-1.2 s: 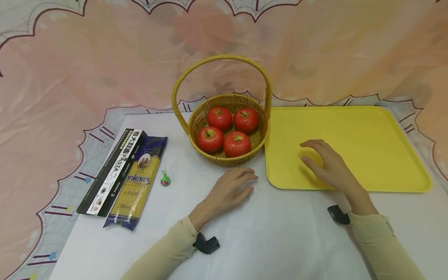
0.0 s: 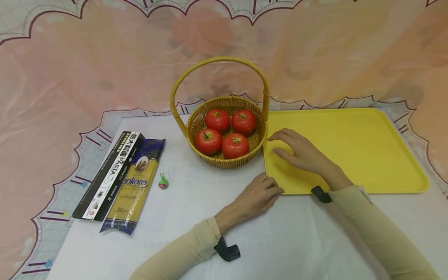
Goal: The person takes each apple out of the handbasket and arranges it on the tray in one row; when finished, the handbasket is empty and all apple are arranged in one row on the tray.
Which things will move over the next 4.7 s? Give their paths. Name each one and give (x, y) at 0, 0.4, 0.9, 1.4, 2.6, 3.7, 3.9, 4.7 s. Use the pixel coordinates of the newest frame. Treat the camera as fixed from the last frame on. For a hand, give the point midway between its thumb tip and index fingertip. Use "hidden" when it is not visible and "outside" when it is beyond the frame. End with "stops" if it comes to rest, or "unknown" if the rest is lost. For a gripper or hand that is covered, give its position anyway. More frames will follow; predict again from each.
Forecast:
yellow plastic tray: (340, 150) (343, 156) (344, 160) stops
red apple: (235, 146) (235, 146) (235, 146) (235, 146) (241, 138) (258, 132) (260, 131) (265, 130)
left hand: (276, 194) (276, 200) (275, 203) (275, 204) stops
right hand: (266, 146) (252, 143) (232, 144) (226, 145) (232, 138) (249, 132) (252, 131) (256, 129)

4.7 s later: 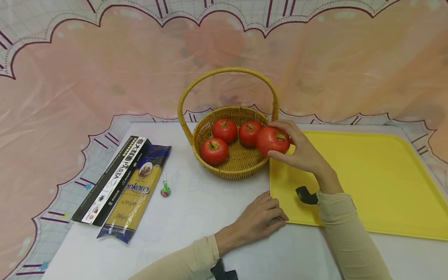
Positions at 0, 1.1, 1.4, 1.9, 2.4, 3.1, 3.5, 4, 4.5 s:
red apple: (273, 142) (287, 138) (291, 137) (294, 138) (294, 142) (293, 148) stops
right hand: (264, 140) (278, 137) (281, 135) (282, 136) (282, 139) (282, 144) (283, 144) (284, 141) (281, 137)

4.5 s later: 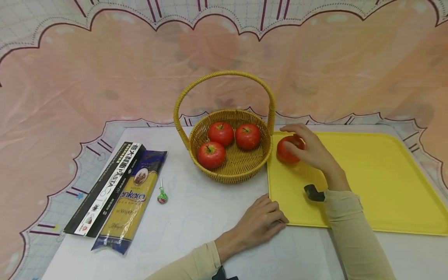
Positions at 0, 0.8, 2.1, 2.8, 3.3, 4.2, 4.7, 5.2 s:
right hand: (278, 139) (256, 148) (239, 144) (236, 144) (235, 145) (233, 149) (233, 145) (237, 145)

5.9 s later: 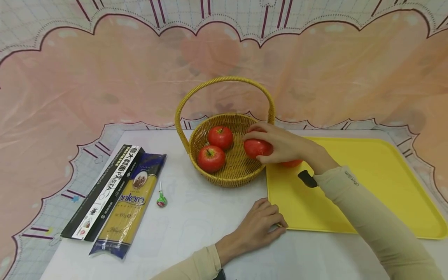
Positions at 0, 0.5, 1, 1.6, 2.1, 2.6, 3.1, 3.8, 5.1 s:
red apple: (258, 145) (266, 144) (275, 142) (286, 138) (297, 139) (305, 140) (311, 141) (315, 145) (314, 154)
right hand: (246, 149) (252, 149) (263, 147) (273, 145) (284, 144) (291, 144) (298, 145) (303, 149) (302, 157)

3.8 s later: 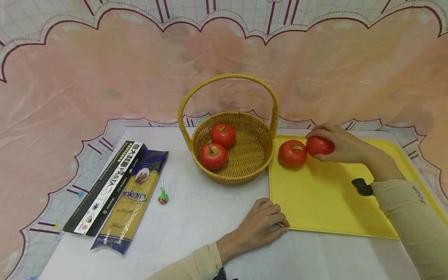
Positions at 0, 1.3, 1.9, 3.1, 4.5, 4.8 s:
red apple: (320, 145) (318, 154) stops
right hand: (307, 149) (305, 157) (303, 152) (260, 149) (216, 155) (210, 158)

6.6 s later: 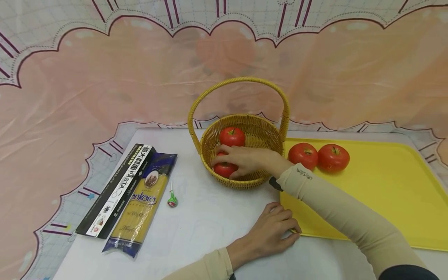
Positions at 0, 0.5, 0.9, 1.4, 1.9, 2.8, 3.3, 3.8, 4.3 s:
red apple: (225, 164) (230, 165) (234, 163) (241, 161) (248, 158) (262, 154) (267, 154) (276, 154) (286, 154)
right hand: (216, 173) (221, 172) (224, 168) (231, 165) (237, 161) (249, 157) (256, 158) (266, 157) (278, 156)

